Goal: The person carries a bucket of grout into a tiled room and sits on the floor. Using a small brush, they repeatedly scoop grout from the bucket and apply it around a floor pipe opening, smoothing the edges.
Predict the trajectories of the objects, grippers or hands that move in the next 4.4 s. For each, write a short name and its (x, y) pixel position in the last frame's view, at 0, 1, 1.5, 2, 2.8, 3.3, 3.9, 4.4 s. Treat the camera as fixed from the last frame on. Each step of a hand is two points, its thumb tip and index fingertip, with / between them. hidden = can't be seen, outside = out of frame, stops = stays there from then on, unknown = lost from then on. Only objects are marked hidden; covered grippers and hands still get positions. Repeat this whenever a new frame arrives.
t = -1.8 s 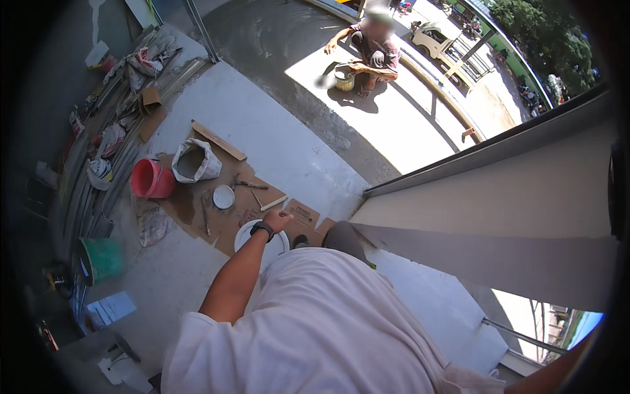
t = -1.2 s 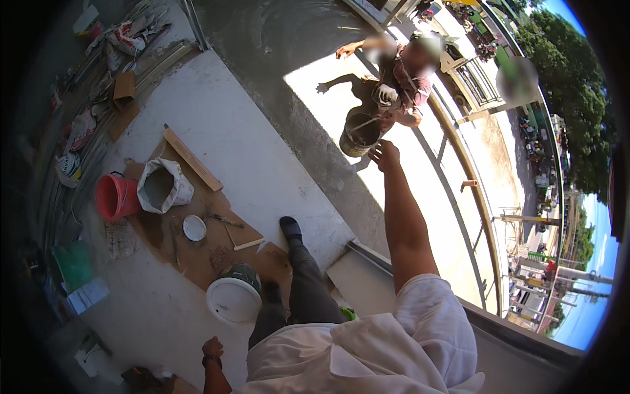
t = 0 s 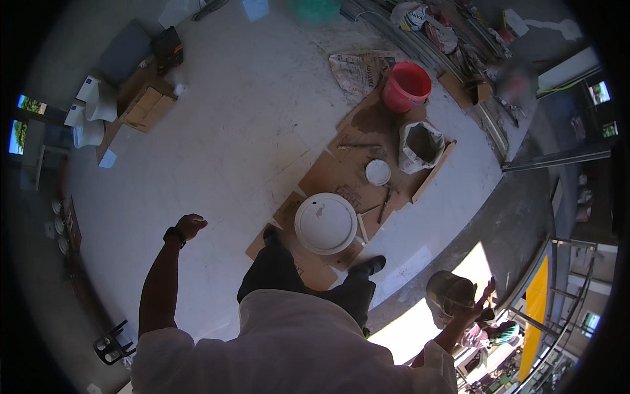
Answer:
grout bucket with wire handle: (450, 295) (254, 6) outside outside outside outside outside outside
grout-coated brush with yellow and black handle: hidden (264, 2) outside outside outside hidden hidden hidden
left hand: (205, 222)/(201, 219) (138, 202)/(142, 214) (165, 27)/(167, 32) outside outside outside stops
right hand: (473, 297)/(478, 292) outside outside outside outside outside outside outside

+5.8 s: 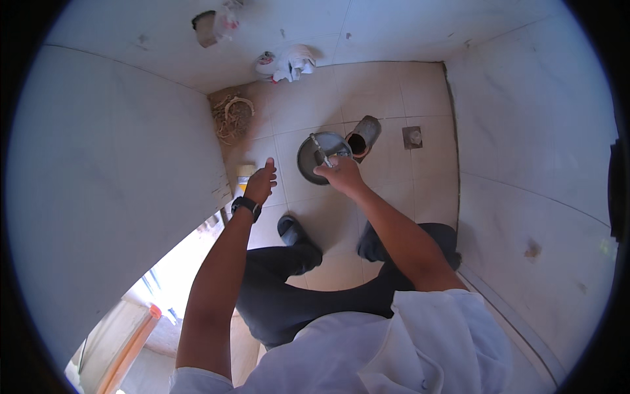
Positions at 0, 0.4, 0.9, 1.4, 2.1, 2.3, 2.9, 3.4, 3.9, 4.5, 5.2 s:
left hand: (272, 158)/(276, 170) (289, 126)/(288, 143) (313, 164)/(296, 160) (298, 163)/(292, 161) stops
right hand: (316, 170)/(327, 170) (323, 176)/(330, 174) (350, 158)/(352, 154) (324, 156)/(333, 147) (326, 164)/(328, 157) (334, 157)/(330, 150) (342, 156)/(344, 155) (326, 162)/(331, 156) (334, 153)/(336, 148) (333, 162)/(337, 155) (329, 157)/(333, 152)

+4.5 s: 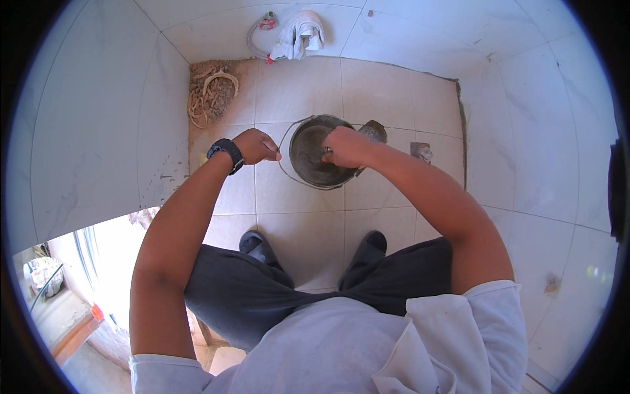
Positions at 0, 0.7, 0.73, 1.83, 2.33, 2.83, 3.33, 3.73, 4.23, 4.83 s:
grout-coated brush with yellow and black handle: (326, 153) (317, 151) (317, 150) (334, 131) (333, 138) (330, 142) (327, 154) (340, 134) (344, 139) (401, 120)
right hand: (324, 160)/(330, 154) (319, 156)/(325, 151) (320, 154)/(326, 149) (341, 138)/(350, 134) (338, 155)/(344, 150) (348, 141)/(345, 133) (324, 159)/(325, 145) (341, 112)/(350, 117) (379, 119)/(376, 129) (436, 119)/(429, 122)

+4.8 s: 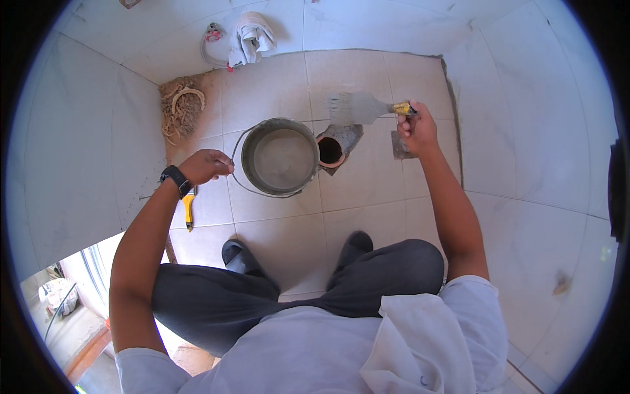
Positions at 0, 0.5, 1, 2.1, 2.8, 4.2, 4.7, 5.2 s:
grout-coated brush with yellow and black handle: (369, 108) (352, 123) (351, 123) (354, 124) (348, 131) (360, 128) (341, 134) (349, 134)
right hand: (410, 102)/(402, 107) (363, 112)/(367, 114) (352, 120)/(360, 116) (356, 121)/(364, 116) (357, 139)/(353, 128) (370, 128)/(368, 133) (346, 135)/(344, 138) (355, 136)/(356, 136)

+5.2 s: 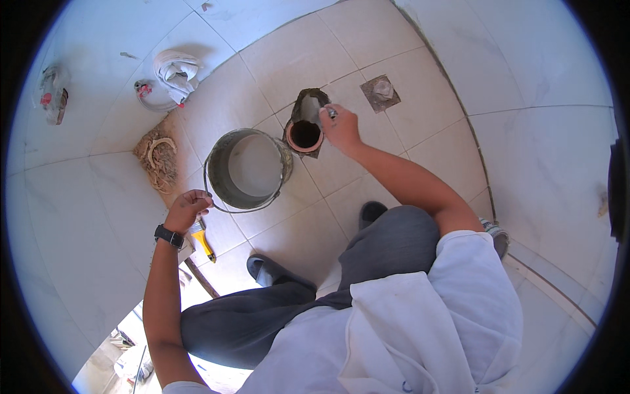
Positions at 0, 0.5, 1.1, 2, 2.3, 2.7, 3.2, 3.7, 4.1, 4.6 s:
grout bucket with wire handle: (249, 168) (248, 169) (247, 169) (258, 162) stops
grout-coated brush with yellow and black handle: (315, 109) (319, 110) (312, 111) (319, 99) (306, 98) stops
right hand: (321, 109)/(324, 108) (332, 106)/(328, 111) (328, 108)/(325, 113) (316, 100)/(328, 96) (299, 87)/(313, 83) (303, 102)/(315, 97) (288, 97)/(298, 87) (290, 94)/(300, 83) (296, 101)/(302, 89) (298, 100)/(306, 90)

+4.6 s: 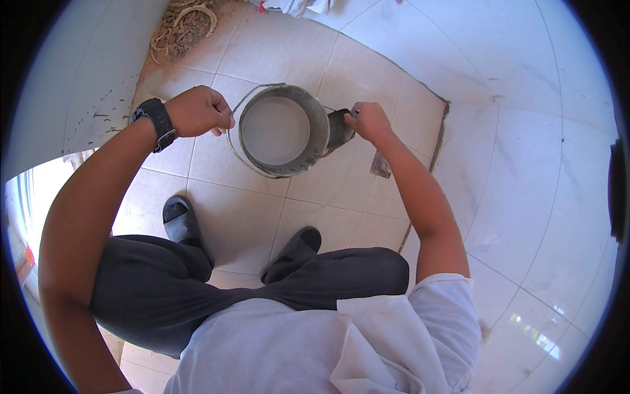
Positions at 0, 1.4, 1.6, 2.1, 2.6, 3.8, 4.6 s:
grout bucket with wire handle: (283, 129) (273, 126) (273, 127) (270, 126) (270, 126) (268, 126) (294, 144)
grout-coated brush with yellow and black handle: (348, 119) (363, 125) (351, 120) (360, 123) (367, 125) (349, 131) (336, 142)
left hand: (233, 122)/(227, 121) (229, 130)/(220, 131) (228, 126)/(218, 128) (218, 96)/(202, 109) (206, 97)/(189, 110) (203, 91)/(207, 118) (225, 82)/(243, 117)
right hand: (345, 115)/(355, 114) (364, 126)/(368, 121) (356, 124)/(360, 117) (364, 126)/(366, 120) (373, 127)/(377, 122) (363, 131)/(358, 133) (336, 154)/(337, 151)

